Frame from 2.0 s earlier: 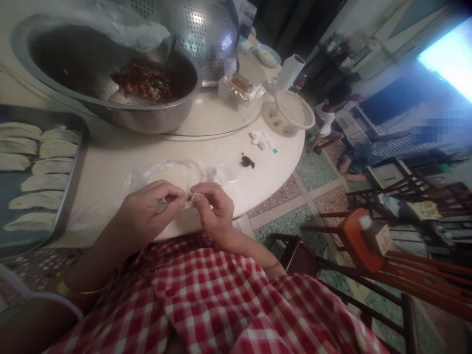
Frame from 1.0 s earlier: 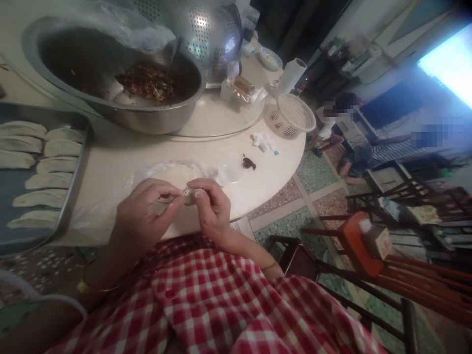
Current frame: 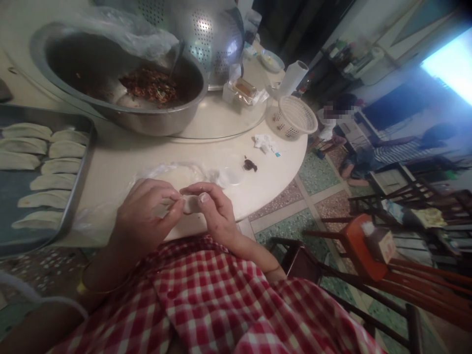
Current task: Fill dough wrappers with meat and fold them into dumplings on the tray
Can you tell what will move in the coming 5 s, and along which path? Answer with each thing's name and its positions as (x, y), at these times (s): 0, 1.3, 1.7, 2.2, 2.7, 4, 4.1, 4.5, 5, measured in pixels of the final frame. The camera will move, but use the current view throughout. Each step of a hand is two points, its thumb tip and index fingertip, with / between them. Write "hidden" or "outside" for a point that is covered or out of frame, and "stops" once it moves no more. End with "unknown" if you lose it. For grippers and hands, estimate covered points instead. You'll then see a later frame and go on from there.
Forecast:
folded dumpling: (187, 205) (191, 200) (192, 200) (191, 198) (186, 200) (179, 199) (179, 200) (187, 199) (186, 203)
left hand: (178, 196)/(180, 203) (180, 199)/(177, 196) (174, 202)/(172, 208) (184, 194)/(190, 190) (177, 193)/(178, 192) (190, 200)/(188, 189) (190, 200)/(192, 194) (190, 197)/(192, 195) (196, 204)/(195, 199)
right hand: (198, 195)/(188, 193) (208, 191)/(196, 186) (209, 189)/(196, 183) (206, 189)/(190, 172) (203, 202)/(197, 196) (190, 207)/(182, 201) (197, 209)/(188, 197) (207, 202)/(203, 202) (201, 194)/(198, 200)

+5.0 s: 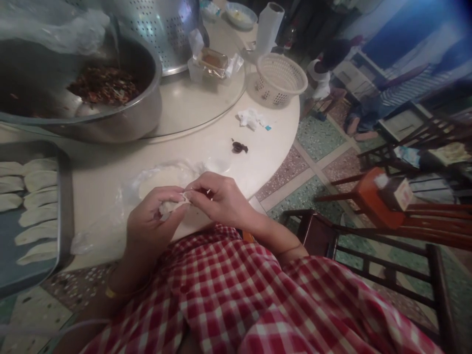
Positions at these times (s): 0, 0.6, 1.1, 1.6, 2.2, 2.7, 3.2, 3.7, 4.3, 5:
folded dumpling: (172, 206) (169, 200) (173, 204) (167, 202) (169, 200) (204, 209) (210, 208) (212, 207) (209, 209) (208, 213)
left hand: (184, 204)/(182, 199) (179, 194)/(178, 191) (184, 200)/(185, 197) (180, 195)/(179, 192) (178, 195)/(181, 191) (202, 210)/(206, 206) (211, 211)/(215, 207) (209, 209)/(213, 203) (211, 210)/(212, 208) (207, 219)/(212, 211)
right hand: (184, 194)/(184, 199) (195, 193)/(192, 201) (192, 193)/(185, 202) (190, 200)/(189, 192) (189, 203)/(186, 199) (210, 165)/(174, 175) (217, 166)/(180, 175) (222, 169)/(184, 167) (215, 172)/(183, 169) (214, 175)/(184, 172)

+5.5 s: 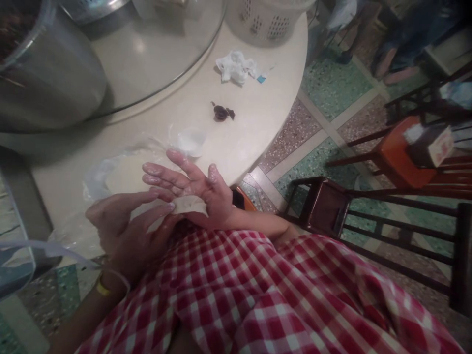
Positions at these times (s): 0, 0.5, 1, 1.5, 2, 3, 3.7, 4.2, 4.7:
folded dumpling: (185, 206) (191, 198) (181, 201) (181, 202) (182, 202) (183, 215) (194, 217) (199, 219) hidden
left hand: (173, 209)/(170, 211) (174, 199)/(171, 198) (174, 204)/(162, 200) (169, 207)/(161, 203) (173, 206)/(163, 206) (171, 215)/(175, 212) (180, 217)/(188, 212) (192, 218)/(197, 219) (198, 221)/(203, 213)
right hand: (212, 158)/(161, 154) (217, 152)/(174, 147) (209, 156)/(170, 152) (206, 155)/(168, 149) (204, 155)/(166, 150) (176, 170)/(141, 178) (173, 172)/(135, 193) (174, 184)/(131, 203) (182, 177)/(143, 188)

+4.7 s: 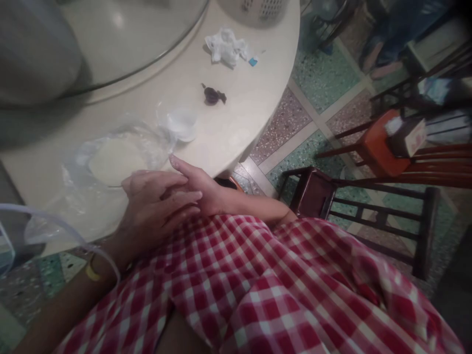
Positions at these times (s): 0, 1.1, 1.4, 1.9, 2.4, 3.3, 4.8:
folded dumpling: hidden (138, 201) (115, 210) (82, 227) (89, 216) (94, 212) (94, 214)
left hand: (191, 204)/(196, 196) (113, 216)/(107, 208) (88, 228)/(84, 228) (12, 262)/outside (41, 244)/(26, 243) (47, 237)/(23, 235) (48, 238)/(35, 238)
right hand: (173, 162)/(131, 171) (147, 149)/(89, 153) (117, 151)/(57, 158) (67, 176)/outside (72, 165)/(4, 178) (79, 161)/(3, 172) (71, 158)/(7, 171)

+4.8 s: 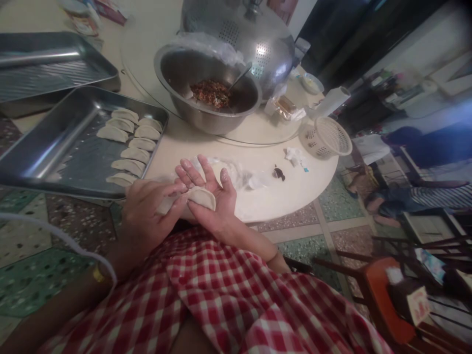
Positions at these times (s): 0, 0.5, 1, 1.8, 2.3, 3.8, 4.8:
folded dumpling: (202, 198) (191, 201) (187, 205) (97, 143) (109, 146) stops
left hand: (179, 196)/(183, 193) (178, 193)/(185, 192) (179, 198)/(185, 199) (96, 136)/(90, 143) (107, 142)/(102, 150) (104, 147)/(98, 147) (93, 137)/(92, 139)
right hand: (221, 167)/(198, 157) (203, 168)/(181, 160) (192, 172)/(166, 162) (216, 148)/(195, 140) (219, 147)/(198, 137) (222, 149)/(202, 136) (222, 150)/(204, 138)

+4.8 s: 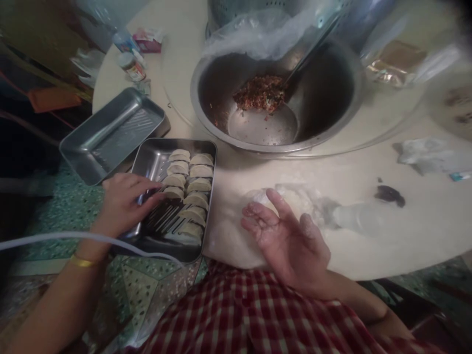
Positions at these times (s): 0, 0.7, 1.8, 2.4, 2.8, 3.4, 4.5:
round dough wrapper: (289, 206) (289, 206) (289, 206) (289, 206) (289, 206) (287, 227) (280, 237)
left hand: (161, 191)/(161, 189) (266, 206)/(264, 196) (284, 207)/(278, 204) (286, 216)/(277, 215) (281, 227)/(274, 225) (269, 229)/(284, 235) (265, 232)/(280, 237)
right hand: (307, 212)/(275, 196) (434, 277)/(405, 258) (346, 250)/(335, 240) (324, 237)/(317, 226) (289, 229)/(282, 222) (296, 241)/(293, 248) (284, 270)/(280, 266)

